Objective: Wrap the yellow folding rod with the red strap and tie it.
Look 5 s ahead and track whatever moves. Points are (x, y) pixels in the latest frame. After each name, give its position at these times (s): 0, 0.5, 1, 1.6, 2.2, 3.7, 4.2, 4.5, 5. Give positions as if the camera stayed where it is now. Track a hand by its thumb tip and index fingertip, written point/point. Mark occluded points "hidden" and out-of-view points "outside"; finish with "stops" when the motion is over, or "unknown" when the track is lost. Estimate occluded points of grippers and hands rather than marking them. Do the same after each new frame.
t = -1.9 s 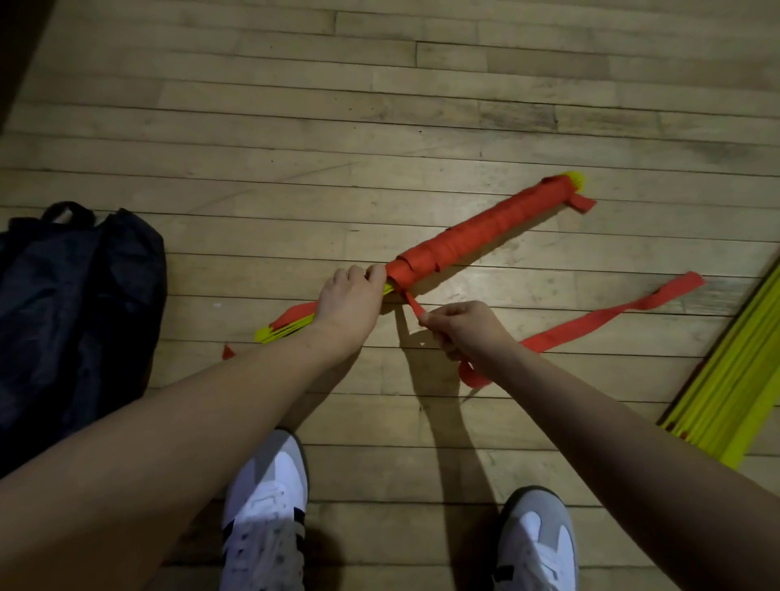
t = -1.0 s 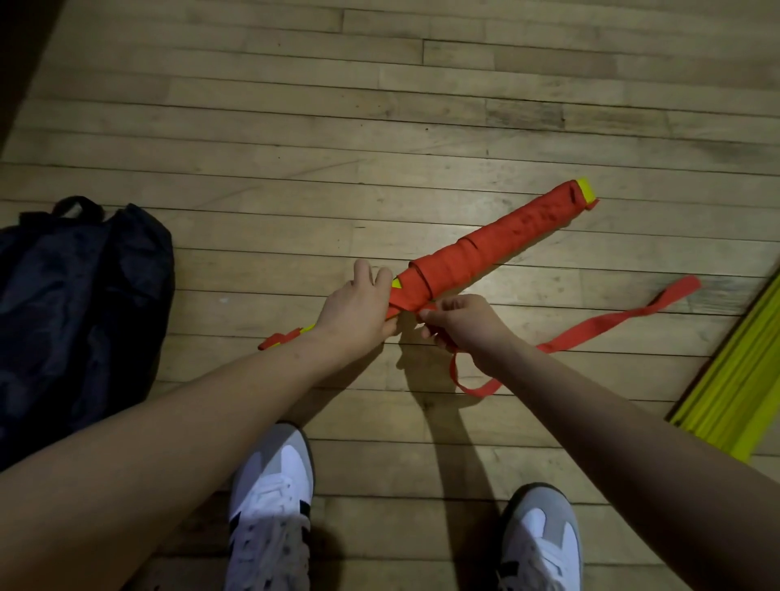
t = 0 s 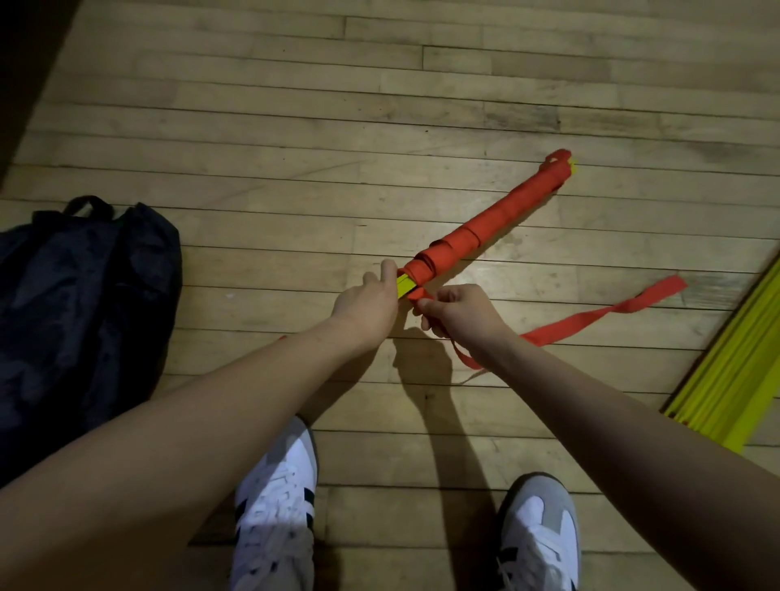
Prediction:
yellow folding rod wrapped in red strap: (448, 251) (447, 263) (447, 267) (457, 274) (432, 227) (473, 274) (482, 293) (491, 300) (500, 319)
left hand: (388, 301)/(385, 270) (395, 317)/(379, 276) (365, 296)/(377, 266) (391, 320)/(374, 286) (369, 283)/(363, 247) (388, 328)/(377, 293) (379, 338)/(375, 299) (375, 329)/(377, 292) (381, 352)/(373, 315)
right hand: (422, 302)/(420, 316) (424, 306)/(422, 315) (416, 313)/(415, 321) (431, 311)/(425, 320) (398, 304)/(392, 308) (415, 338)/(418, 348) (412, 344)/(411, 346) (412, 350)/(416, 358) (419, 355)/(417, 361)

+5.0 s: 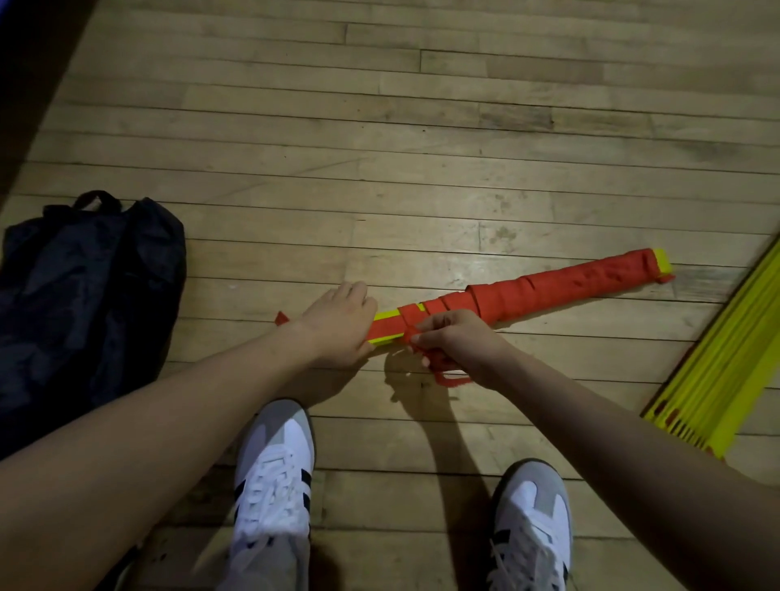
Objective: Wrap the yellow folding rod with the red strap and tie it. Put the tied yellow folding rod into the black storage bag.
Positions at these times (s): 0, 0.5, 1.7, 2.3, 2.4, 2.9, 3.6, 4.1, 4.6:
yellow folding rod wrapped in red strap: (490, 302) (495, 297) (494, 314) (491, 284) (490, 283) (503, 285) stops
black storage bag: (88, 327) (88, 327) (88, 327) (88, 327) (88, 327) (88, 327) (39, 389) (82, 304) (186, 224)
left hand: (377, 340)/(370, 305) (364, 312)/(357, 282) (372, 339)/(362, 309) (364, 283)/(360, 245) (363, 282)/(361, 239) (239, 247)/(243, 231) (104, 285)/(109, 285) (156, 228)/(133, 217) (240, 92)/(218, 68)
right hand: (413, 342)/(411, 347) (392, 322)/(393, 333) (380, 331)/(375, 297) (373, 283)/(377, 254) (368, 284)/(375, 250) (295, 229)/(288, 220) (145, 288)/(121, 273) (208, 173)/(202, 175) (279, 116)/(262, 61)

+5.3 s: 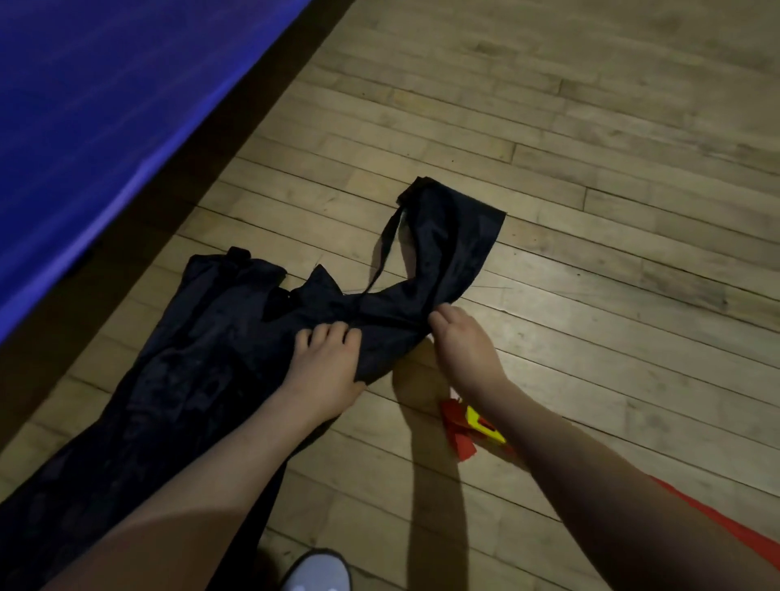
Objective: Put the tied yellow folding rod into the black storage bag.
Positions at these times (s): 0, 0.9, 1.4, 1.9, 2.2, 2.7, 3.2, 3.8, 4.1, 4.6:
yellow folding rod wrapped in red strap: (670, 490) (670, 490) (670, 490) (670, 490) outside outside outside (686, 489) (677, 482) (733, 547)
black storage bag: (388, 323) (486, 287) (490, 294) (481, 287) (479, 281) (491, 277) (491, 297) (491, 257) (492, 259) (491, 268)
left hand: (367, 372)/(361, 324) (485, 354)/(473, 341) (496, 454)/(500, 374) (437, 412)/(466, 403) (438, 380)/(474, 355) (452, 359)/(493, 338) (483, 409)/(528, 362) (498, 355)/(500, 336) (505, 344)/(509, 327) (552, 388)/(553, 370)
right hand: (438, 349)/(430, 335) (467, 457)/(492, 405) (512, 434)/(500, 423) (532, 402)/(524, 394) (508, 447)/(511, 399) (513, 492)/(513, 435) (517, 464)/(531, 422) (493, 377)/(513, 355) (490, 391)/(521, 360) (555, 450)/(581, 418)

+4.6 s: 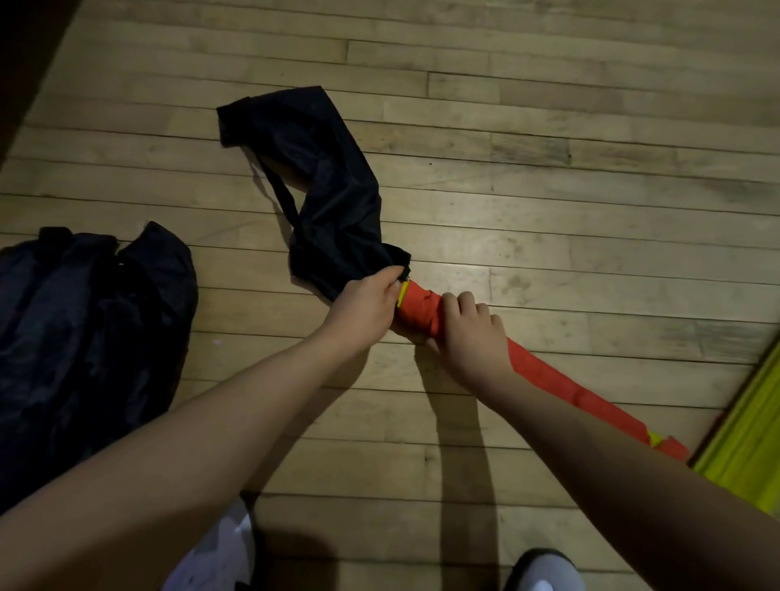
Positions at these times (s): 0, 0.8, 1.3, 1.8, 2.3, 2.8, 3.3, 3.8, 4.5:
yellow folding rod wrapped in red strap: (509, 351) (417, 299) (401, 281) (383, 250) (379, 257) (400, 299) (396, 289) (396, 289) (425, 354)
black storage bag: (335, 177) (307, 163) (313, 150) (310, 135) (284, 134) (302, 175) (327, 150) (322, 166) (338, 204)
left hand: (397, 274)/(402, 258) (361, 273)/(374, 252) (366, 261)/(377, 249) (339, 239)/(349, 231) (323, 189)/(327, 195) (401, 251)/(395, 280) (378, 225)/(367, 224) (365, 271)/(376, 269) (394, 323)/(404, 312)
right hand: (425, 333)/(444, 297) (407, 319)/(436, 286) (388, 310)/(419, 300) (368, 283)/(410, 266) (386, 307)/(418, 284) (374, 307)/(399, 289) (418, 233)/(407, 223) (464, 280)/(442, 276) (412, 372)/(449, 358)

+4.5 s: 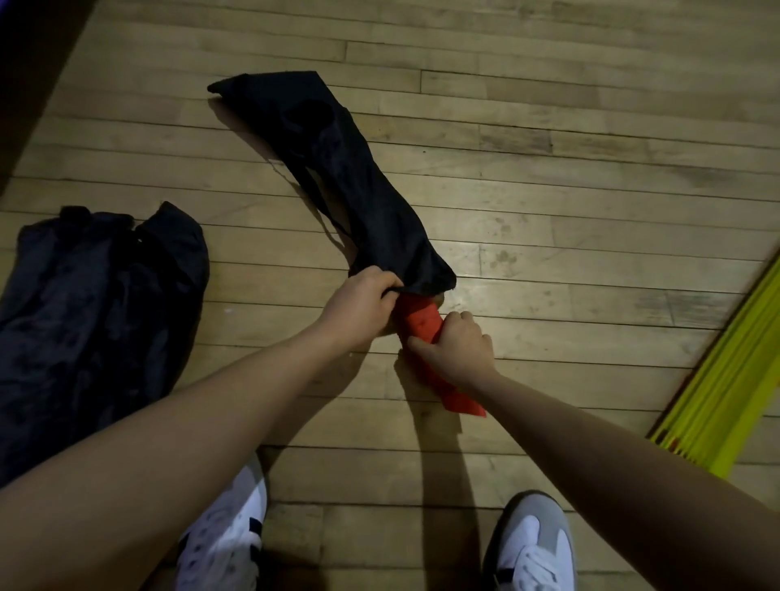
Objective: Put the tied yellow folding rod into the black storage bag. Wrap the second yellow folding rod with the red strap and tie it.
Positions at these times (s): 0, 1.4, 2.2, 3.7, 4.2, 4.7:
yellow folding rod wrapped in red strap: (420, 314) (374, 305) (374, 305) hidden hidden hidden
black storage bag: (344, 171) (338, 158) (327, 129) (349, 125) stops
yellow folding rod with red strap: (729, 378) (729, 378) (729, 378) (729, 378) (729, 378) outside
left hand: (393, 286)/(402, 278) (376, 317)/(366, 248) (333, 243)/(325, 197) (446, 220)/(439, 230) (650, 358)/(635, 356) (697, 420)/(674, 398)
right hand: (408, 334)/(442, 324) (412, 296)/(399, 287) (355, 238)/(347, 237) (520, 242)/(512, 250) (692, 367)/(683, 347) (715, 385)/(754, 404)

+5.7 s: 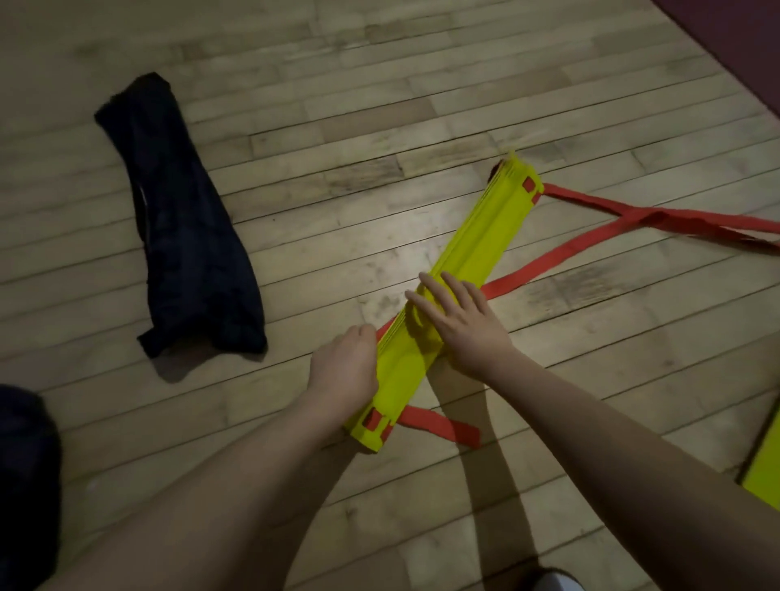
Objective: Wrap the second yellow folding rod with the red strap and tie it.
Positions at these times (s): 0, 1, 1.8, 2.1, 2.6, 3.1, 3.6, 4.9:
yellow folding rod with red strap: (445, 299) (367, 332) (249, 413) (237, 407) (241, 405) (230, 404) (231, 399) (175, 431)
left hand: (371, 354)/(369, 340) (298, 368)/(300, 331) (229, 413)/(238, 381) (250, 418)/(234, 390) (259, 414)/(246, 369) (222, 421)/(222, 397) (375, 359)/(342, 312) (359, 349)/(343, 316)
right hand: (460, 348)/(420, 297) (360, 378)/(345, 339) (289, 398)/(269, 371) (355, 401)/(347, 369) (364, 371)/(363, 375) (391, 342)/(392, 341) (410, 320)/(408, 317) (399, 316)/(395, 280)

